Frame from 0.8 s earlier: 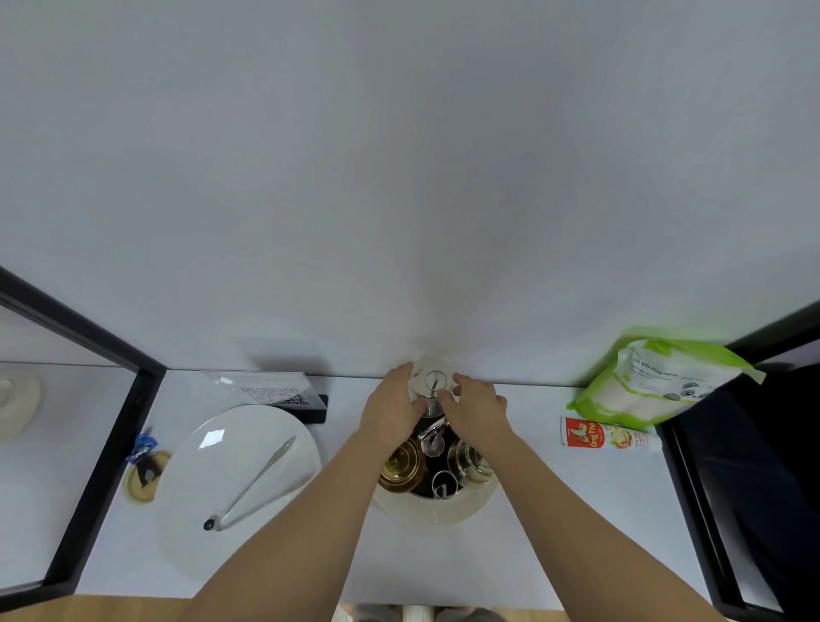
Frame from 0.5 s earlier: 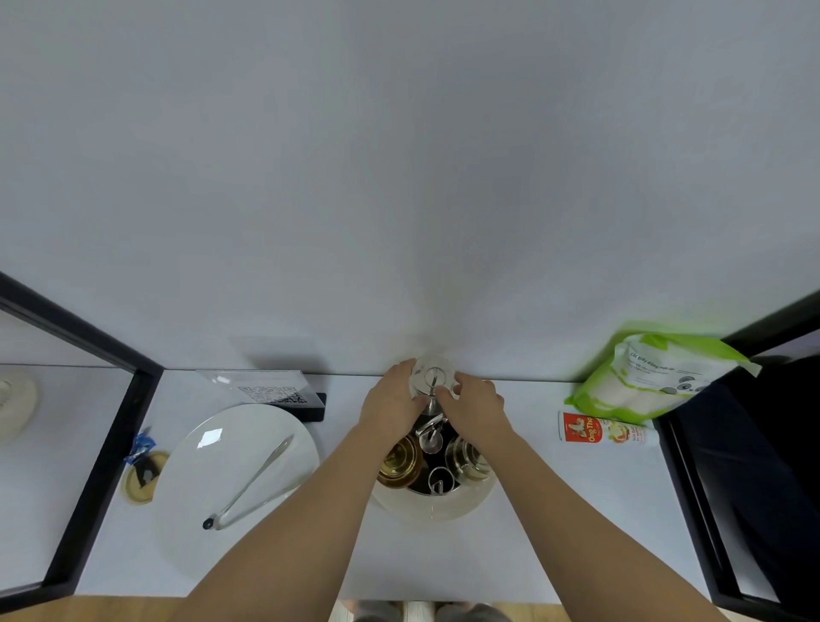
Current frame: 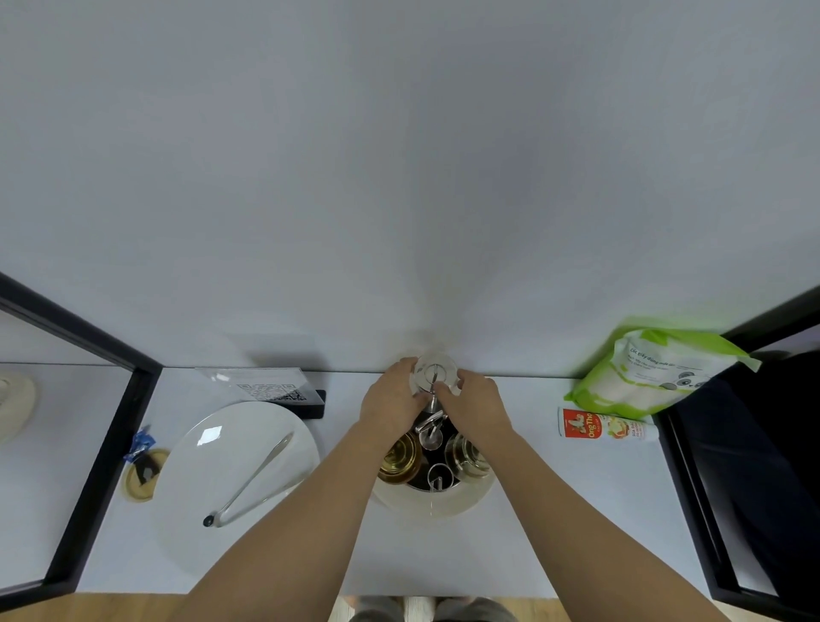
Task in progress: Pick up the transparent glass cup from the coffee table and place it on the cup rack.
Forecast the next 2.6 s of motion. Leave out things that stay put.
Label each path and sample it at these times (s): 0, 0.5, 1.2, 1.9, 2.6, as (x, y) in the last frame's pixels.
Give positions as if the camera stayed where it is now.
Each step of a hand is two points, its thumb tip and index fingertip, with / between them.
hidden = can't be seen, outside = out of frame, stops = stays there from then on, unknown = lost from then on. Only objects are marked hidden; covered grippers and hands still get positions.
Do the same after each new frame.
transparent glass cup: (434, 377) (434, 377) (448, 388) stops
left hand: (430, 390)/(425, 367) (428, 394)/(422, 366) (411, 392)/(402, 361) (426, 415)/(427, 411) (426, 415)/(428, 399)
right hand: (440, 384)/(443, 390) (442, 383)/(444, 395) (456, 384)/(459, 373) (462, 413)/(450, 402) (460, 420)/(452, 400)

